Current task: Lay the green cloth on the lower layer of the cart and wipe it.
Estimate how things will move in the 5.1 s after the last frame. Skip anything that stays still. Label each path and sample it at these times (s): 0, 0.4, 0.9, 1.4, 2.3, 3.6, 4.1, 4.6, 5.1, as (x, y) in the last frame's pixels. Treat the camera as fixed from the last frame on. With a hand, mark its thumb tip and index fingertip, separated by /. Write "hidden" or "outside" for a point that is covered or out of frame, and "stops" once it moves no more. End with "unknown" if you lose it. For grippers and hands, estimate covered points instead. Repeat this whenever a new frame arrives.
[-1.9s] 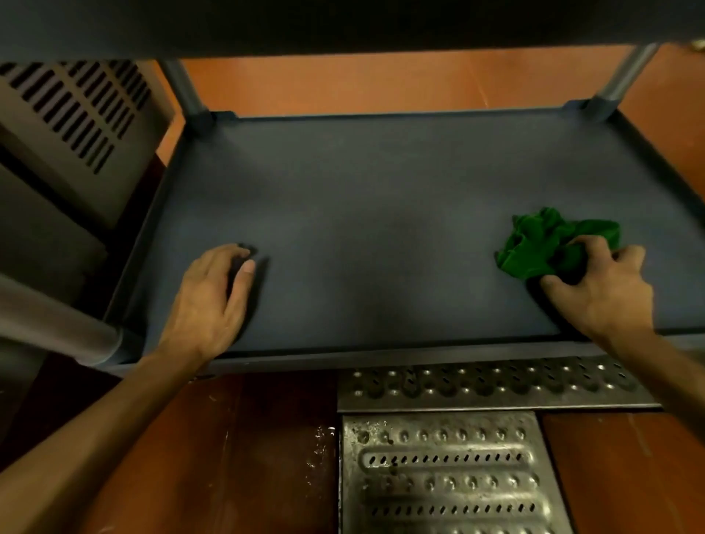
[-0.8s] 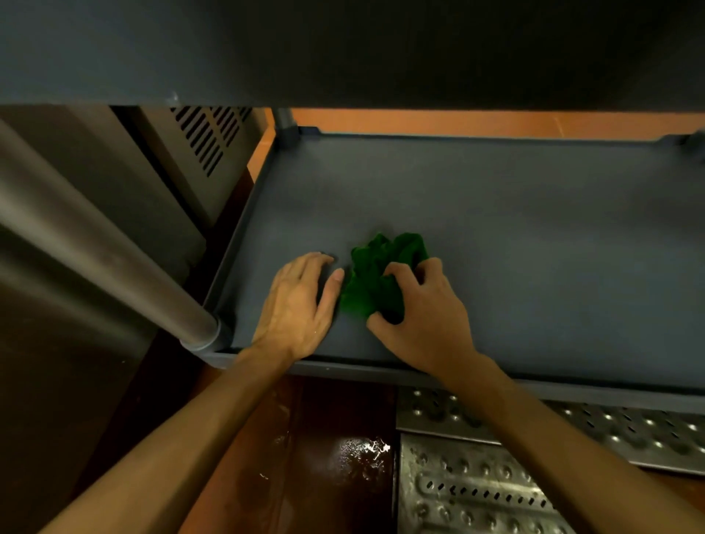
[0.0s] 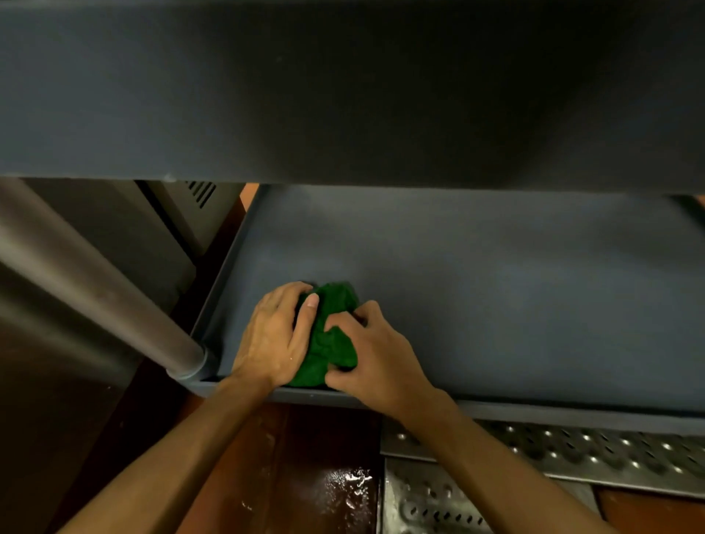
green cloth: (327, 334) (441, 326) (544, 325) (612, 424) (318, 360) (265, 302) (271, 254) (270, 318) (384, 357)
left hand: (311, 298)/(313, 295) (313, 300)/(311, 296) (335, 311)/(334, 304) (641, 341)/(577, 281) (274, 315)/(308, 345) (284, 358)/(244, 320) (295, 375)/(254, 329) (298, 379)/(244, 329) (297, 381)/(253, 335)
right hand: (327, 370)/(328, 326) (463, 362)/(462, 316) (554, 352)/(564, 309) (627, 385)/(622, 293) (323, 376)/(305, 303) (275, 325)/(252, 315) (263, 270)/(261, 232) (280, 362)/(261, 348) (413, 389)/(375, 373)

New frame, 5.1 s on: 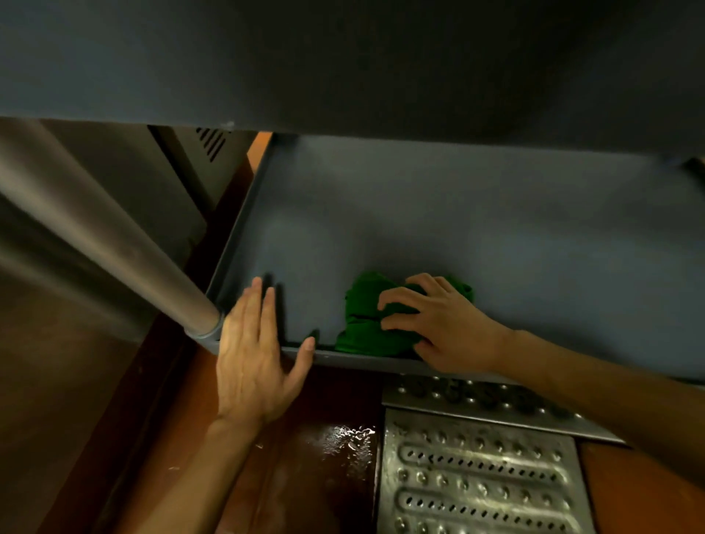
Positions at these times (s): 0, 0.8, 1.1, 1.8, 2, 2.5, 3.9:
green cloth: (392, 315) (567, 328) (588, 299) (448, 276) (437, 269) (435, 252) (610, 243)
left hand: (309, 333)/(265, 289) (348, 311)/(323, 274) (474, 266)/(458, 253) (388, 252)/(380, 234) (372, 273)/(367, 253) (374, 294)/(368, 266) (387, 306)/(377, 274)
right hand: (419, 345)/(383, 329) (586, 366)/(557, 330) (608, 297)/(600, 273) (419, 293)/(431, 264) (419, 282)/(437, 261) (427, 255)/(449, 255) (602, 230)/(613, 223)

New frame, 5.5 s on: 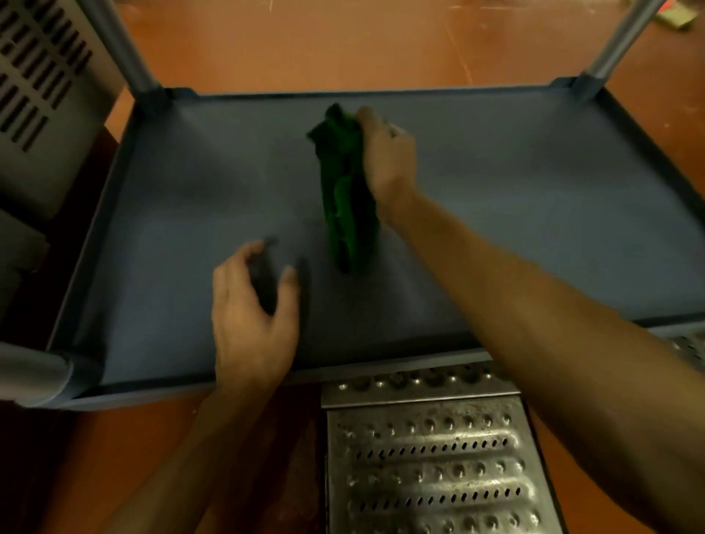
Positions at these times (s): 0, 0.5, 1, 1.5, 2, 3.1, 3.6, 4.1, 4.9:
green cloth: (345, 185) (356, 169) (365, 218) (337, 244) (316, 208) (334, 260) (345, 278) (343, 269) (360, 255)
right hand: (354, 117)/(352, 146) (354, 126)/(336, 132) (378, 202)/(387, 237) (330, 199)/(343, 216) (379, 179)/(366, 193) (364, 209)/(387, 247) (443, 234)/(449, 238) (371, 286)/(395, 243) (420, 250)/(421, 213)

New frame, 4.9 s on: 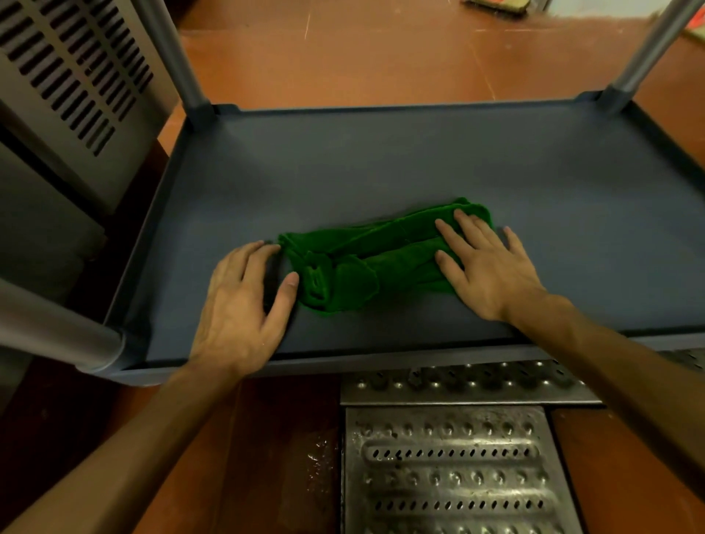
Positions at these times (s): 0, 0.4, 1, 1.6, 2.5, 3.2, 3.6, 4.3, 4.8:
green cloth: (383, 255) (431, 242) (546, 234) (540, 233) (425, 233) (317, 282) (322, 285) (491, 272) (674, 268)
left hand: (291, 275)/(275, 251) (292, 277)/(279, 252) (295, 278)/(280, 254) (307, 281)/(292, 257) (305, 274)/(290, 253) (292, 264)/(281, 239) (291, 265)/(285, 242) (409, 268)/(390, 247) (400, 265)/(384, 247)
right hand: (442, 251)/(443, 217) (501, 242)/(495, 210) (629, 245)/(640, 234) (581, 211)/(609, 220) (424, 203)/(451, 183) (287, 263)/(305, 220) (297, 310)/(307, 250) (516, 289)/(507, 253) outside/(692, 247)

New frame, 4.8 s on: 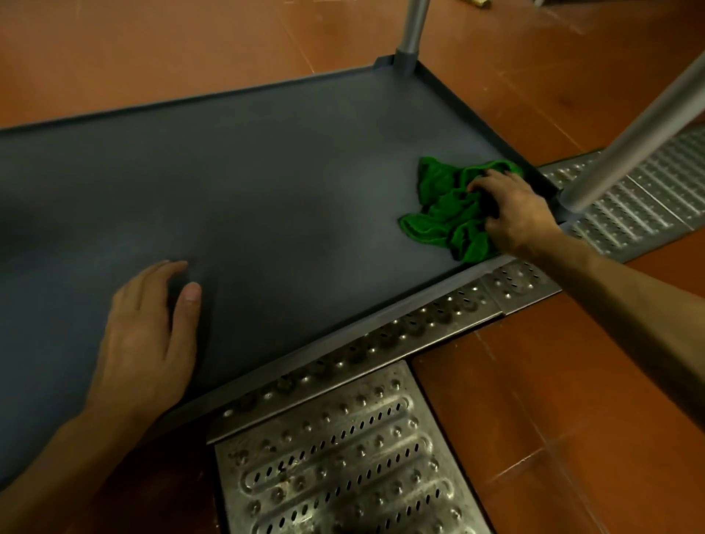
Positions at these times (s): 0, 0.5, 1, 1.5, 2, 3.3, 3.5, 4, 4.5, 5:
green cloth: (463, 209) (478, 198) (370, 224) (266, 268) (309, 246) (295, 243) (225, 288) (213, 256) (136, 278) (104, 309)
left hand: (187, 286)/(183, 266) (197, 285)/(190, 268) (205, 286)/(196, 265) (211, 291)/(199, 270) (193, 293)/(186, 276) (215, 298)/(204, 279) (203, 292)/(191, 276) (212, 292)/(182, 252) (71, 232)/(24, 257) (19, 244)/outside
right hand: (487, 219)/(470, 188) (456, 204)/(477, 182) (344, 247)/(351, 217) (258, 312)/(247, 272) (321, 262)/(307, 228) (287, 301)/(276, 249) (247, 329)/(218, 314) (195, 178)/(235, 175) (227, 179)/(180, 144) (121, 227)/(114, 188)

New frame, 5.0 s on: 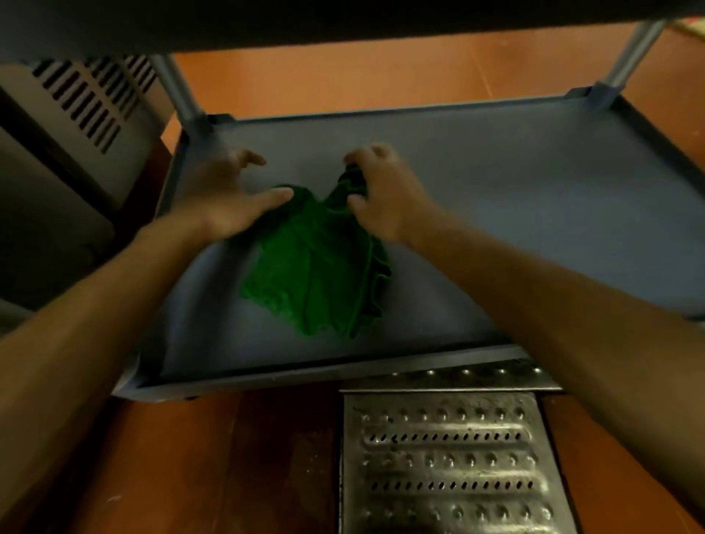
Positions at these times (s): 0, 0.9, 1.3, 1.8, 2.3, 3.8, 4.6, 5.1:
green cloth: (317, 255) (300, 206) (290, 177) (263, 158) (214, 193) (292, 288) (420, 272) (534, 250)
left hand: (291, 194)/(264, 166) (249, 268)/(224, 240) (237, 263)/(200, 238) (245, 266)/(215, 242) (176, 251)/(151, 231) (236, 318)/(216, 276) (462, 296)/(441, 251) (509, 303)/(488, 266)
right hand: (352, 197)/(350, 167) (271, 218)/(289, 179) (260, 185)/(283, 153) (227, 167)/(248, 139) (189, 229)/(187, 191) (325, 336)/(295, 302) (466, 304)/(437, 267) (603, 288)/(571, 247)

